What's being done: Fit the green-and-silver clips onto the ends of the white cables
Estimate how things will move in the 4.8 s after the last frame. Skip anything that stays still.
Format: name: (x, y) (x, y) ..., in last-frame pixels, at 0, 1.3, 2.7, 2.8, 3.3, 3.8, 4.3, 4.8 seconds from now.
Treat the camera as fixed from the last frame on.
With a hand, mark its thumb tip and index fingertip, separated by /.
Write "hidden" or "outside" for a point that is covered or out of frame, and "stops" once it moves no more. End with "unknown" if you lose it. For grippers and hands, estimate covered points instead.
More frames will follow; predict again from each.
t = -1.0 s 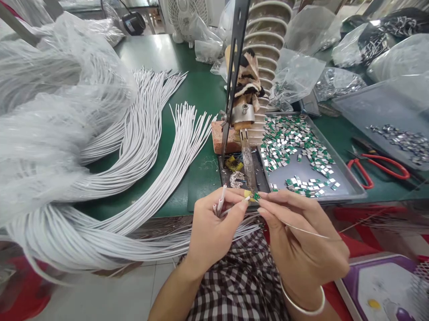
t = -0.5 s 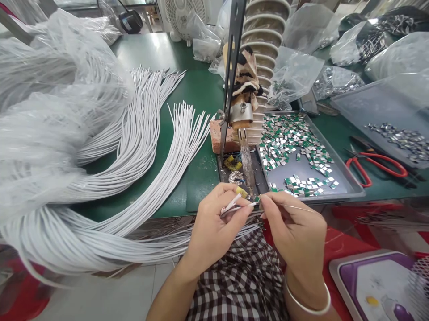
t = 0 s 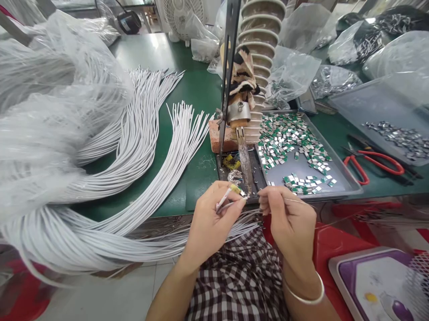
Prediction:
thin silver solder wire: (292, 201) (295, 218) (297, 206) (297, 216) (296, 222) (313, 242) (310, 232) (302, 219)
small bunch of white cables: (224, 202) (224, 206) (221, 200) (220, 199) (219, 199) (252, 233) (245, 229) (240, 223)
green-and-silver clip: (243, 193) (251, 199) (247, 192) (246, 191) (245, 192) (257, 197) (271, 203) hidden
left hand: (239, 199)/(241, 210) (242, 201)/(245, 213) (243, 198)/(242, 210) (244, 198)/(241, 208) (244, 201)/(241, 211) (260, 233)/(268, 244) (257, 225)/(259, 235) (257, 218)/(258, 227)
right hand: (272, 193)/(262, 199) (266, 201)/(255, 195) (270, 197)/(260, 193) (264, 200)/(261, 197) (260, 205)/(259, 201) (265, 227)/(265, 231) (265, 220)/(267, 227) (266, 217)/(262, 228)

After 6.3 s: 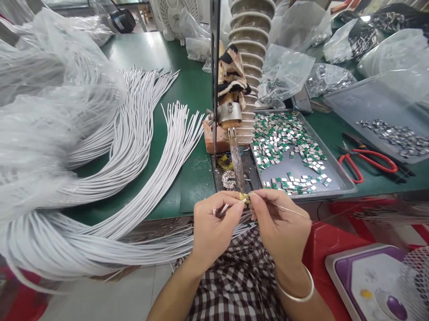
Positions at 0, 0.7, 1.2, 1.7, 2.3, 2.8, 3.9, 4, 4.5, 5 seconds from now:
thin silver solder wire: (288, 210) (289, 219) (286, 203) (289, 218) (289, 217) (294, 213) (289, 224) (282, 216) (302, 175) (293, 201)
small bunch of white cables: (221, 211) (212, 207) (217, 211) (209, 204) (210, 205) (227, 220) (230, 222) (227, 224) (225, 213) (224, 209)
green-and-silver clip: (247, 199) (244, 193) (248, 198) (240, 191) (238, 192) (252, 209) hidden hidden hidden hidden
left hand: (238, 204)/(244, 214) (232, 198)/(238, 209) (237, 204)/(241, 213) (236, 200)/(235, 213) (237, 202)/(233, 214) (225, 202)/(240, 220) (240, 216)/(241, 240) (235, 216)/(239, 232) (234, 211)/(239, 211) (232, 203)/(239, 215)
right hand: (253, 195)/(250, 198) (254, 198)/(248, 196) (259, 198)/(254, 208) (256, 200)/(251, 199) (254, 205)/(248, 201) (257, 205)/(257, 207) (253, 221)/(248, 236) (255, 217)/(251, 234) (274, 177)/(271, 178) (259, 194)/(258, 193)

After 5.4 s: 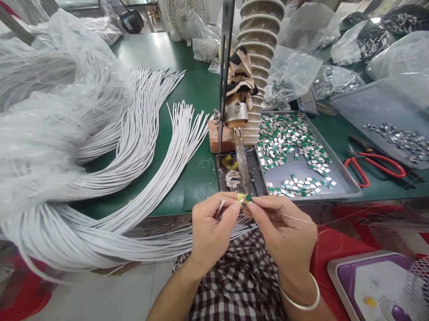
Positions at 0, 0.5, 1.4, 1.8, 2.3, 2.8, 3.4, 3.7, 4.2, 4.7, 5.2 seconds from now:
thin silver solder wire: (294, 218) (295, 221) (290, 206) (294, 219) (292, 223) (299, 247) (293, 223) (305, 180) (298, 202) (295, 210) (295, 218)
small bunch of white cables: (222, 207) (221, 202) (228, 208) (219, 200) (217, 202) (248, 227) (240, 233) (238, 226) (233, 211) (230, 211) (225, 208)
green-and-silver clip: (249, 198) (250, 196) (251, 198) (244, 190) (241, 191) hidden hidden hidden hidden hidden hidden
green-and-silver clip: hidden hidden hidden hidden hidden hidden hidden hidden (259, 196) (254, 197) (250, 194)
left hand: (235, 203)/(242, 213) (234, 197)/(240, 211) (242, 204)/(244, 214) (238, 199)/(235, 213) (239, 200)/(235, 214) (257, 227)/(261, 233) (254, 227)/(256, 236) (250, 221)/(257, 227) (245, 205)/(248, 213) (244, 201)/(246, 210) (239, 198)/(242, 208)
right hand: (250, 205)/(252, 203) (259, 201)/(255, 200) (259, 198)/(254, 209) (261, 202)/(256, 199) (255, 205)/(253, 201) (255, 227)/(252, 226) (266, 224)/(262, 242) (272, 186)/(272, 185) (261, 198)/(261, 200) (257, 201)/(256, 199) (261, 201)/(254, 200)

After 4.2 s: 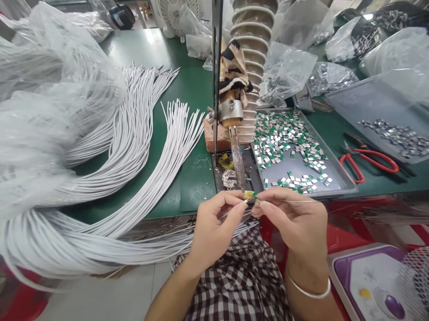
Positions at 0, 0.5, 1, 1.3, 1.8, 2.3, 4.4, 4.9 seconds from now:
thin silver solder wire: (295, 201) (291, 208) (292, 217) (292, 219) (288, 209) (290, 218) hidden hidden
small bunch of white cables: (229, 211) (226, 211) (221, 208) (219, 212) (224, 210) (218, 205) hidden hidden
thick bunch of white cables: (184, 141) (184, 141) (184, 141) (184, 141) (184, 141) (184, 141) (142, 165) (135, 69)
green-and-silver clip: (255, 195) (250, 197) (246, 194) (245, 198) (246, 199) (238, 188) hidden hidden
left hand: (242, 204)/(245, 213) (241, 201)/(243, 210) (235, 198)/(239, 208) (234, 200)/(237, 211) (241, 203)/(241, 216) (236, 196)/(238, 206) (152, 170)/(156, 176) outside/(176, 46)
right hand: (258, 197)/(258, 199) (254, 201)/(253, 198) (257, 201)/(250, 200) (256, 205)/(248, 204) (256, 196)/(247, 200) (255, 198)/(249, 195) unknown

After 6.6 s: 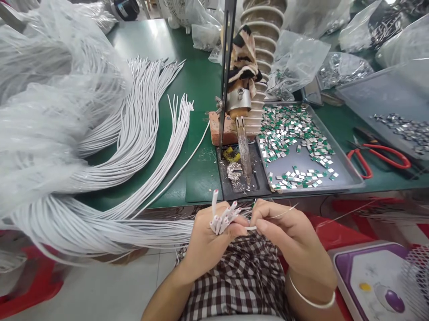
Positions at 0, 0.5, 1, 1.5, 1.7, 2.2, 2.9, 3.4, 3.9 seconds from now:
thin silver solder wire: (283, 213) (287, 189) (280, 191) (311, 225) (306, 252) (274, 213) (305, 152) (298, 215) (315, 227)
thick bunch of white cables: (223, 219) (206, 221) (209, 225) (210, 218) (197, 222) (188, 219) (211, 210) (221, 192) (222, 190)
silver lump of solder dross: (234, 171) (237, 177) (239, 189) (265, 183) (259, 193) (237, 174) (253, 165) stops
left hand: (249, 221)/(247, 229) (233, 223)/(238, 228) (237, 225)/(240, 229) (237, 219)/(242, 225) (223, 218)/(231, 223) (216, 213)/(224, 217) (242, 213)/(239, 213) (240, 193)/(243, 206) (240, 191)/(240, 207)
right hand: (257, 214)/(255, 233) (251, 182)/(250, 189) (251, 191)/(252, 210) (263, 198)/(267, 203) (258, 202)/(261, 205) (246, 182)/(242, 188) (282, 156)/(279, 163) (253, 194)/(252, 192) (281, 192)/(273, 179)

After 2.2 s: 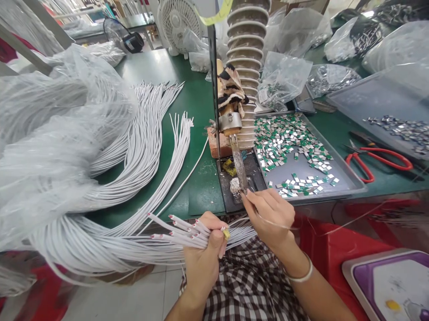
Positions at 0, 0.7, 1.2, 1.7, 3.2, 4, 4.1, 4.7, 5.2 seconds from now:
thin silver solder wire: (275, 224) (303, 160) (297, 225) (314, 237) (303, 222) (301, 217) (301, 218) (296, 211) (296, 215)
thick bunch of white cables: (190, 234) (213, 223) (222, 204) (223, 202) (221, 198) (221, 196) (220, 197) (236, 206) (221, 193)
green-and-silver clip: hidden hidden (250, 202) (253, 204) (252, 196) (252, 196) (251, 196) (254, 204) (245, 193)
silver lump of solder dross: (236, 186) (251, 177) stops
left hand: (217, 226)/(225, 229) (243, 225)/(240, 225) (239, 204)/(244, 218) (239, 203)/(241, 219) (239, 199)/(241, 219) (239, 199)/(236, 220) (239, 198)/(236, 219) (246, 209)/(249, 217) (239, 200)/(236, 215)
right hand: (246, 193)/(242, 200) (280, 165)/(278, 172) (253, 206)/(251, 204) (279, 202)/(270, 190) (264, 207)/(258, 203) (269, 203)/(262, 200) (268, 202)/(261, 198) (261, 202)/(256, 209) (264, 202)/(256, 197)

